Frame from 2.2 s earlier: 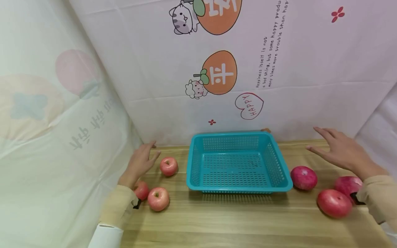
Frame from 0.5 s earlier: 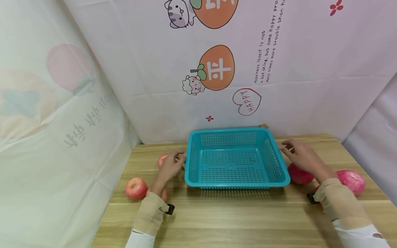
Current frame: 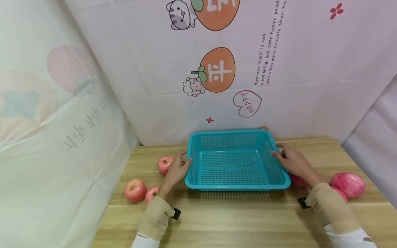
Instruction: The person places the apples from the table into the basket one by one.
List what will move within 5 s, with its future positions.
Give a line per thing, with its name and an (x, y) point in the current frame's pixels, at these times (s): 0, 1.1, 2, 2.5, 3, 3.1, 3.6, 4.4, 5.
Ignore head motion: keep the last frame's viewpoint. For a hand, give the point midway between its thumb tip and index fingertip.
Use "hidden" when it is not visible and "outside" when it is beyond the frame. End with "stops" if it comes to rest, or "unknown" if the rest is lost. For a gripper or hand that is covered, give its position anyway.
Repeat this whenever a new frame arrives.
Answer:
teal plastic basket: (235, 161) (234, 164) (234, 174) (235, 178) stops
left hand: (193, 154) (193, 159) (190, 167) (190, 170) (190, 173) (190, 173) (192, 176) stops
right hand: (278, 148) (277, 150) (281, 160) (283, 164) (283, 166) (283, 166) (282, 166) (298, 162) (294, 170)

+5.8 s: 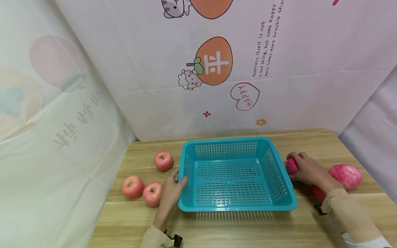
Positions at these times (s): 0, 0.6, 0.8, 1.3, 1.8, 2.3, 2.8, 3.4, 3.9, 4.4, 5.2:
magenta round fruit: (297, 167) (297, 167) (297, 167) (300, 162) (300, 156) (296, 152) (287, 148) (276, 146) (266, 147) (256, 149) (236, 152)
right hand: (291, 168) (290, 168) (290, 168) (291, 161) (294, 157) (288, 152) (279, 149) (269, 147) (260, 149) (251, 150) (232, 155)

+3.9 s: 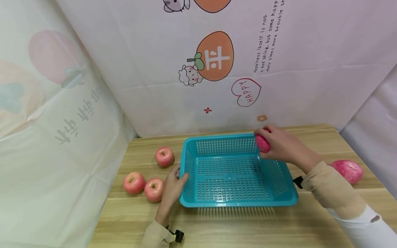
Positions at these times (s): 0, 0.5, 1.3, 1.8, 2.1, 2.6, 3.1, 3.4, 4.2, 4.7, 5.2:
magenta round fruit: (267, 144) (257, 145) (237, 149) (226, 153) (220, 154) (213, 156) (207, 158) (206, 160) stops
right hand: (261, 145) (252, 147) (233, 152) (222, 157) (217, 157) (209, 159) (205, 160) (203, 162) (202, 165) stops

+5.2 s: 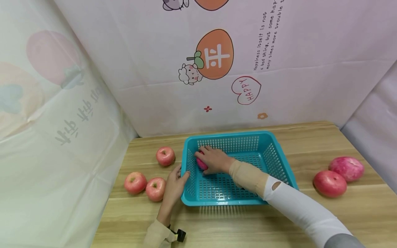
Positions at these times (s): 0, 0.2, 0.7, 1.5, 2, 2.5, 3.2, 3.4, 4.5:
right hand: (202, 165) (201, 165) (201, 164) (205, 160) (212, 159) (220, 160) (232, 160) (235, 159) (257, 157)

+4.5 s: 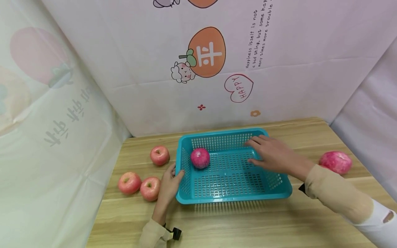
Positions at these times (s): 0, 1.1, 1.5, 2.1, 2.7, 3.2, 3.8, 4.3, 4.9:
right hand: (251, 154) (279, 154) (290, 157) (303, 164) (308, 170) (307, 174) stops

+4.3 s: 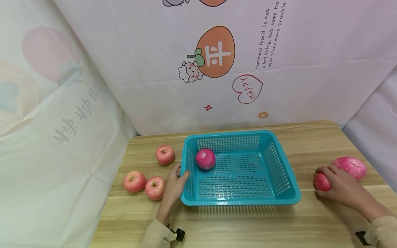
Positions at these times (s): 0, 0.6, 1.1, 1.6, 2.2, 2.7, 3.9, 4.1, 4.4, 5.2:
large red round fruit: (329, 183) (329, 183) (325, 180) (323, 175) (318, 170) (314, 165) (307, 155) (304, 153) (300, 152) (290, 150)
right hand: (319, 183) (319, 183) (316, 181) (312, 175) (307, 169) (305, 165) (297, 155) (295, 154) (291, 153) (281, 151)

